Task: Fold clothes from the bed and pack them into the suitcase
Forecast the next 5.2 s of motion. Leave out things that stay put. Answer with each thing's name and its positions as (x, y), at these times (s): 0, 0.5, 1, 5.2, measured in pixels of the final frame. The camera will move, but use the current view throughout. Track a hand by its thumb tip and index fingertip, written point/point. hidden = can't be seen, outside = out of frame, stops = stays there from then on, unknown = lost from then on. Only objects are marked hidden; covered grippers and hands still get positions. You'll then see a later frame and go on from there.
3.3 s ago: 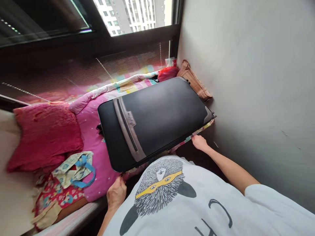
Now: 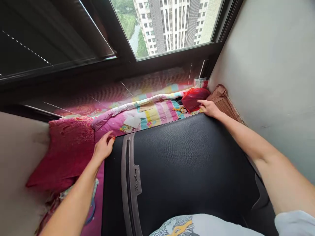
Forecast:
black suitcase: (180, 180) (182, 178) (188, 181) (177, 142)
left hand: (113, 139)/(112, 133) (106, 225)/(109, 208) outside/(100, 217) outside/(116, 221)
right hand: (200, 107)/(197, 104) (251, 164)/(246, 165) (271, 185)/(264, 163) outside/(153, 212)

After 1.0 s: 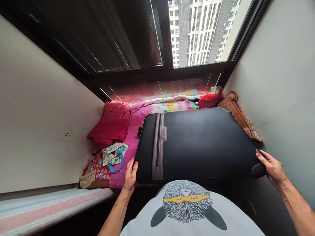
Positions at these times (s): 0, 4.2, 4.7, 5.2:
black suitcase: (197, 146) (183, 127) stops
yellow cartoon blanket: hidden (90, 203) hidden (9, 198)
left hand: (135, 161)/(136, 156) (149, 154)/(151, 151) (77, 175)/(90, 164) (75, 182)/(68, 180)
right hand: (258, 152)/(257, 143) (171, 158)/(174, 149) (67, 180)/(82, 146) (102, 180)/(105, 164)

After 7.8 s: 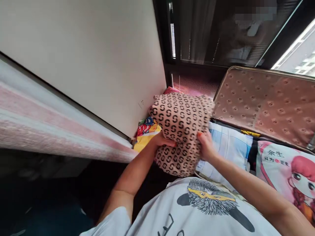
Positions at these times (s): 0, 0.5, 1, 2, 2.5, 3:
brown patterned cloth: (181, 131) (158, 134) (145, 136) stops
pink cartoon girl pillow: (290, 180) (290, 180) (295, 186) (241, 153) hidden hidden
blue plaid pillow: (227, 152) (227, 152) (220, 154) (218, 180) hidden hidden
right hand: (196, 133)/(193, 120) (175, 149)/(177, 139) (310, 188)/outside (253, 165)/(255, 166) (254, 147)/(254, 148) (258, 185)/(257, 186)

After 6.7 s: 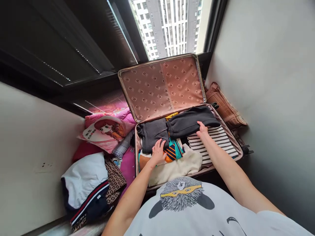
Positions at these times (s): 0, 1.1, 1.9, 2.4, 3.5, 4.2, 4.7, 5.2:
dark gray folded garment: (154, 134) (143, 143) (118, 157) (96, 208) hidden hidden hidden hidden
black folded trousers: (192, 121) (155, 140) (120, 145) (49, 206) (120, 165) stops
teal and orange patterned garment: (162, 153) (162, 153) (162, 153) (162, 153) (161, 147) (164, 153) (169, 163) (170, 169)
cream garment: (175, 168) (175, 168) (175, 168) (175, 168) (175, 168) (175, 168) (186, 164) (198, 160)
left hand: (165, 154)/(166, 142) (151, 153)/(143, 148) unknown

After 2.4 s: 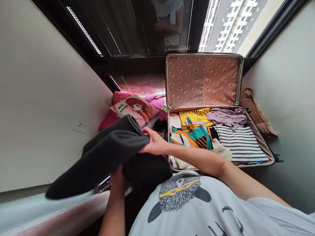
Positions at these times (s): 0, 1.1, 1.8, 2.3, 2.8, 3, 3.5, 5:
black folded trousers: (103, 157) (149, 142) stops
teal and orange patterned garment: (192, 137) (199, 136) (212, 140) (205, 151) (203, 156) (203, 158) (189, 141) (107, 156)
cream garment: (217, 153) (217, 153) (217, 153) (224, 154) (230, 155) (229, 155) hidden (114, 140)
left hand: (136, 150)/(132, 146) (183, 151)/(185, 139) (189, 153)/(194, 144) (191, 154)/(193, 139) (190, 157)/(192, 152) (188, 158)/(193, 152) (175, 145)/(176, 138) (112, 163)/(107, 162)
right hand: (134, 151)/(138, 136) (198, 137)/(200, 134) (214, 141)/(215, 141) (210, 152)/(209, 135) (211, 161)/(204, 154) (212, 163)/(204, 154) (202, 134)/(195, 130) (114, 154)/(108, 148)

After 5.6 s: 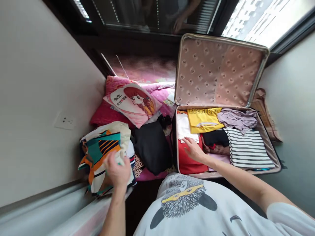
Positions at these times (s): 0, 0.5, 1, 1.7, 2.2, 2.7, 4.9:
yellow shorts: (205, 120) (205, 119) (210, 115) (189, 124) (188, 124) hidden hidden
left hand: (126, 156)/(117, 150) (204, 118)/(198, 119) (212, 108)/(210, 108) (189, 137)/(187, 138) (188, 131)/(182, 130) unknown
right hand: (185, 147)/(180, 140) (226, 157)/(221, 150) (233, 150)/(228, 146) (217, 143)/(214, 141) (220, 146)/(217, 144) (223, 149)/(219, 148) (237, 158)/(237, 153)

